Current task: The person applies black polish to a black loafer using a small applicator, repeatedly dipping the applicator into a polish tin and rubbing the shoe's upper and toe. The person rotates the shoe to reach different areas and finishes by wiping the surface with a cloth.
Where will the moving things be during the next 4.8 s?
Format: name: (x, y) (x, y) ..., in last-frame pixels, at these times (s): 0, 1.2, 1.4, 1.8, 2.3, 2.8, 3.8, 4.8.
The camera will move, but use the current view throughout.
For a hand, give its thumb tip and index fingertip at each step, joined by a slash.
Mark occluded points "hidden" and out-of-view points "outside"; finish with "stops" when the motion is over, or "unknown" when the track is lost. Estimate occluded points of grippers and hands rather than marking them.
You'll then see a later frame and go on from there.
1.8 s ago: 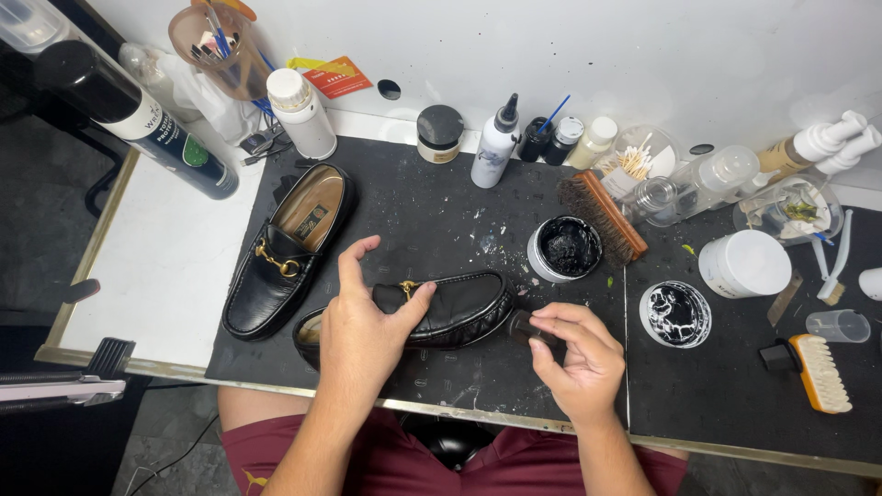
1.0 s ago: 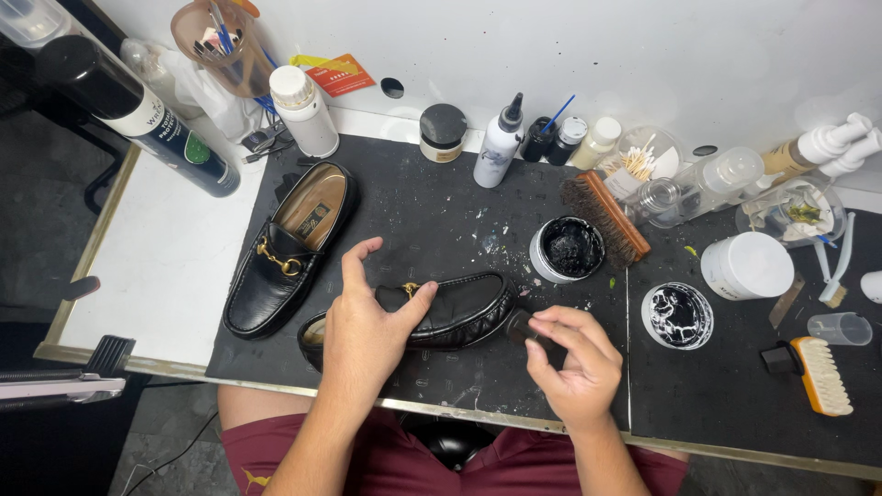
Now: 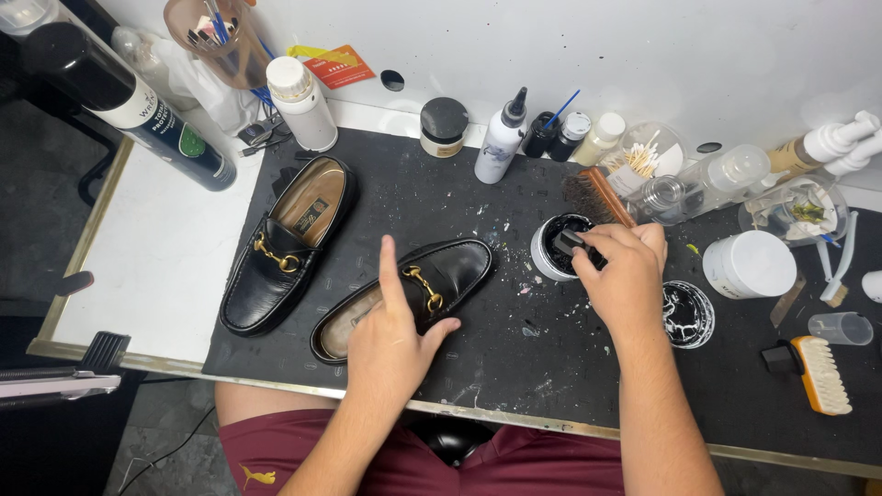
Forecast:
black leather loafer with gold horsebit: (407, 298) (425, 310) (424, 310) (425, 312) (426, 312) (421, 311) stops
small black polish applicator brush: (575, 247) (546, 297) (540, 306) (529, 319) (545, 301) (515, 329) (516, 326) (485, 346)
left hand: (453, 320)/(372, 240) (436, 303)/(383, 234) (436, 302)/(383, 233) (433, 305)/(382, 235) (433, 305)/(382, 236) (431, 301)/(377, 233) stops
right hand: (575, 254)/(579, 239) (546, 308)/(550, 286) (539, 315)/(544, 293) (534, 322)/(541, 302) (542, 314)/(546, 294) (519, 334)/(524, 314) (510, 336)/(519, 317) (489, 351)/(496, 331)

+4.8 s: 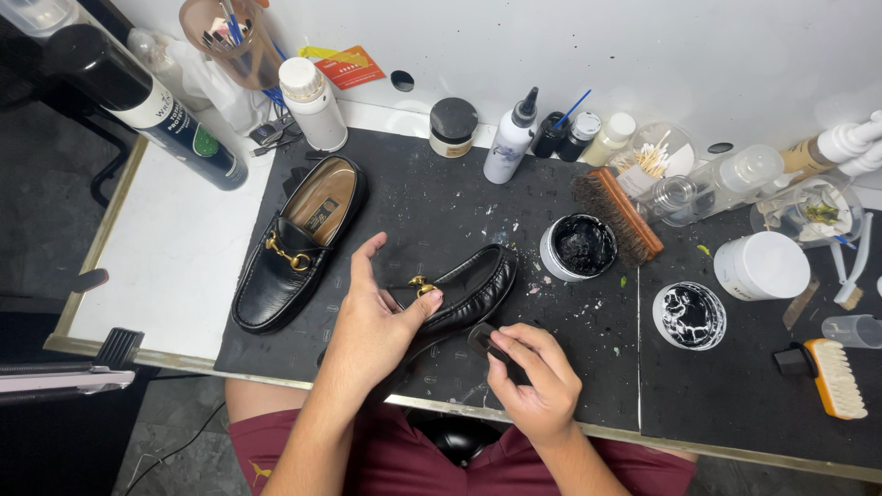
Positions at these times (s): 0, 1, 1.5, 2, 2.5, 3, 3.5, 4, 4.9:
black leather loafer with gold horsebit: (426, 310) (427, 314) (425, 287) (426, 270) (436, 286) (442, 309) (444, 314) stops
small black polish applicator brush: (493, 346) (545, 282) (563, 305) (586, 243) (553, 287) (528, 304) (520, 307) (520, 316) (511, 320)
left hand: (439, 297)/(377, 236) (425, 293)/(381, 237) (423, 278)/(382, 233) (453, 305)/(381, 225) (410, 280)/(363, 223) (388, 275)/(384, 238) (385, 274)/(386, 241) (382, 272)/(387, 240) (389, 272)/(391, 240)
right hand: (497, 350)/(504, 331) (545, 298)/(550, 277) (564, 310)/(572, 295) (585, 252)/(594, 238) (557, 295)/(566, 275) (529, 311)/(537, 294) (523, 315)/(529, 297) (521, 326)/(528, 307) (518, 327)/(526, 307)

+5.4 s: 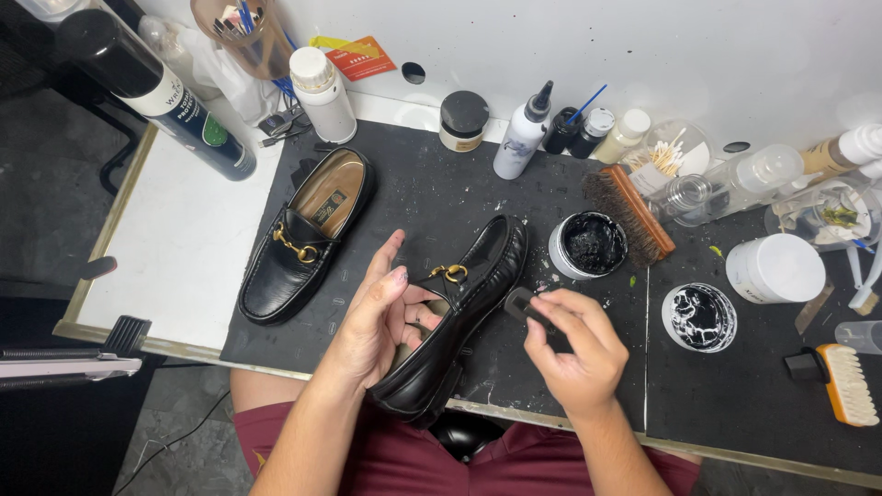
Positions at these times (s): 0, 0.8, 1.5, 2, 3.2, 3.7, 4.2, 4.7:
black leather loafer with gold horsebit: (455, 316) (456, 311) (456, 295) (455, 250) (441, 248) stops
small black polish applicator brush: (529, 309) (502, 332) (487, 347) (601, 258) (448, 327) (463, 305) (460, 308) (466, 292)
left hand: (396, 269)/(399, 238) (390, 264)/(399, 235) (394, 251)/(398, 221) (441, 253)/(393, 187) (392, 224)/(389, 184) stops
right hand: (531, 320)/(539, 301) (509, 342)/(514, 324) (498, 355)/(497, 337) (599, 272)/(610, 261) (455, 329)/(454, 310) (464, 311)/(465, 292) (464, 315)/(461, 296) (467, 303)/(466, 285)

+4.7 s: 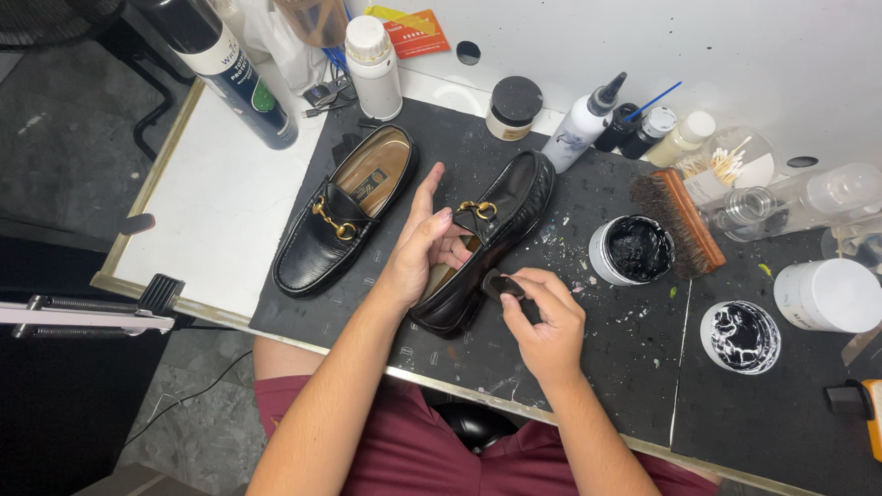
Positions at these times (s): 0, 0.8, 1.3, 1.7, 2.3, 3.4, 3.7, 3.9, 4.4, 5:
black leather loafer with gold horsebit: (485, 241) (484, 242) (482, 240) (482, 239) (485, 242) (495, 231) (502, 241) (503, 237) (502, 237) (495, 238)
small black polish applicator brush: (506, 288) (472, 344) (487, 329) (496, 336) (479, 341) (560, 327) (549, 299) (543, 292) (511, 341) (529, 302)
left hand: (442, 212)/(438, 169) (437, 210)/(430, 170) (441, 213)/(428, 172) (439, 213)/(426, 172) (444, 215)/(425, 175) (523, 319)/(498, 224) (466, 260)/(457, 188) (458, 254)/(456, 190) (461, 251)/(456, 190) (431, 258)/(432, 191)
right hand: (505, 300)/(507, 281) (477, 347)/(479, 329) (486, 338)/(490, 321) (492, 341)/(498, 326) (479, 348)/(484, 331) (560, 339)/(561, 321) (550, 310)/(546, 291) (545, 305)/(539, 289) (508, 349)/(519, 334) (530, 316)/(529, 297)

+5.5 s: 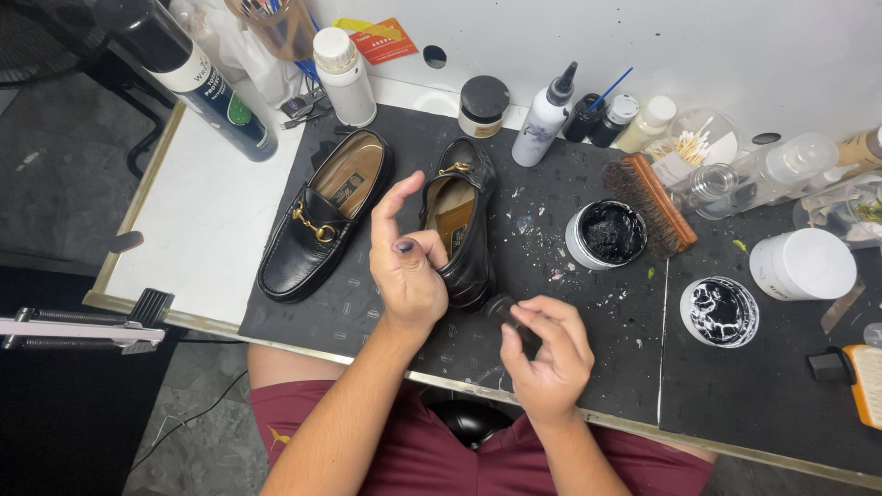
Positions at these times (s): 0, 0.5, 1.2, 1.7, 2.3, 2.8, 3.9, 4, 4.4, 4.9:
black leather loafer with gold horsebit: (459, 222) (459, 225) (456, 229) (459, 230) (467, 233) (489, 261) (476, 268) (474, 268) (470, 266) (467, 269)
small black polish applicator brush: (510, 316) (525, 274) (480, 323) (514, 278) (481, 347) (635, 348) (588, 317) (579, 326) (543, 344) (586, 301)
left hand: (402, 243)/(405, 184) (390, 258)/(399, 189) (373, 258)/(385, 191) (377, 261)/(395, 192) (412, 267)/(415, 200) (509, 350)/(530, 295) (527, 239)/(517, 191) (531, 240)/(520, 191) (528, 223)/(511, 173) (522, 202)/(502, 153)
right hand: (503, 327)/(516, 310) (527, 286)/(520, 270) (481, 332)/(489, 313) (515, 289)/(510, 274) (490, 357)/(498, 342) (626, 361)/(638, 351) (577, 326)/(592, 313) (565, 331)/(585, 320) (531, 341)/(545, 330) (573, 309)/(593, 295)

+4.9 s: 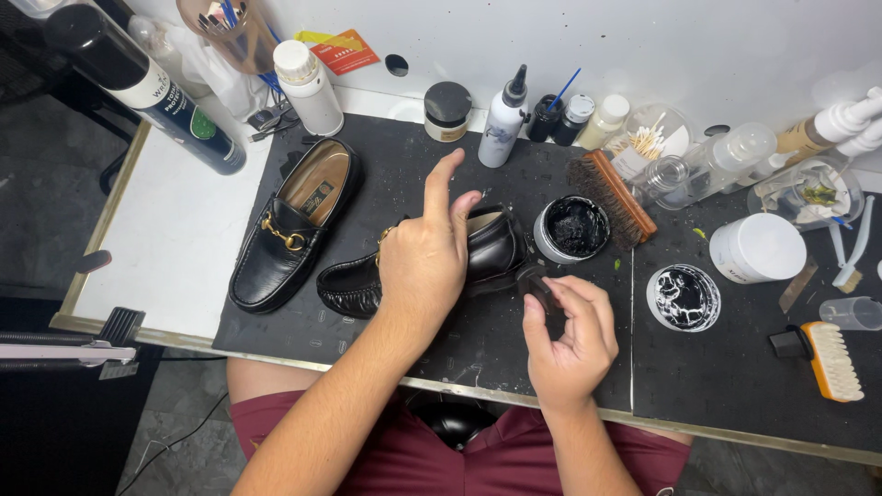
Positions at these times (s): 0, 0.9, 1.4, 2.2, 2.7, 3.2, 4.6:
black leather loafer with gold horsebit: (425, 265) (454, 304) (475, 307) (466, 292) (493, 286) (503, 283) (553, 302)
small black polish applicator brush: (539, 289) (600, 309) (617, 305) stops
left hand: (475, 196)/(452, 149) (547, 326)/(563, 268) (572, 336)/(581, 277) (337, 355)/(369, 297) (470, 381)/(397, 334) (480, 358)/(460, 325) (492, 358)/(466, 315)
right hand: (531, 298)/(548, 284) (612, 340)/(614, 312) (590, 333)/(565, 315) (612, 288)/(568, 280) (655, 309)/(613, 290) (673, 310)/(626, 289) (746, 335)/(688, 314)

